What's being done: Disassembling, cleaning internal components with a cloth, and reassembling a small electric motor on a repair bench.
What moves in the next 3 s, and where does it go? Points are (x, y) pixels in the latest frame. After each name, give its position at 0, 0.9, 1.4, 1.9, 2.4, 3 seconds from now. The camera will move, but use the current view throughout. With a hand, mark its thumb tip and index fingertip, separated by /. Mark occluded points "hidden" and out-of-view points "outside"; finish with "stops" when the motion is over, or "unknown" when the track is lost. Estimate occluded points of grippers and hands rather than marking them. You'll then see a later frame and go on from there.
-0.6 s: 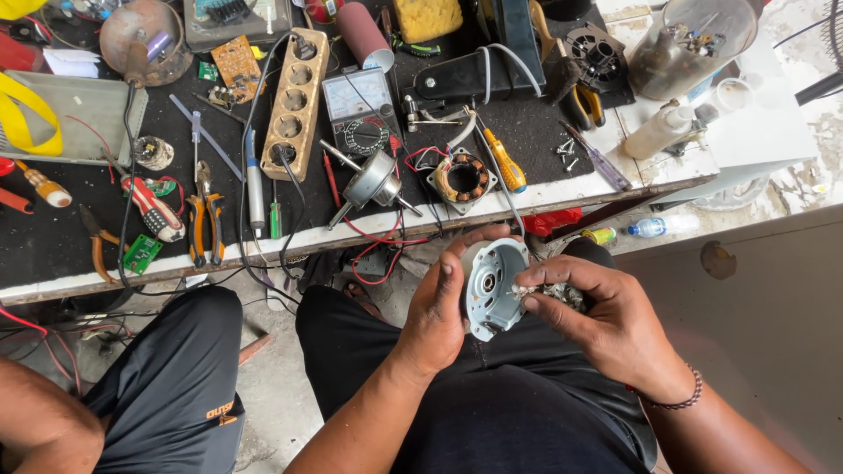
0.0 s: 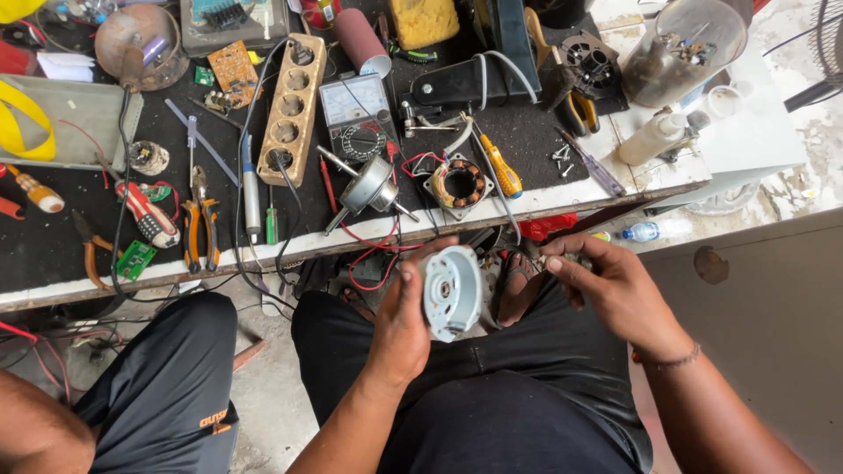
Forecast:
pale gray metal motor end cover: (450, 292) (478, 316) (505, 325) (502, 355) (470, 301) (456, 308)
small dirty white cloth: (553, 263) (559, 234) (525, 263) (539, 266) (564, 262) (583, 227)
left hand: (398, 265)/(448, 242) (464, 281)/(484, 254) (520, 329)/(522, 261) (481, 318)/(508, 262) (426, 258)/(478, 252) (415, 279)/(461, 263)
right hand: (555, 263)/(546, 254) (563, 245)/(551, 196) (543, 272)/(534, 236) (527, 277)/(517, 252) (554, 266)/(561, 258) (569, 231)/(570, 226)

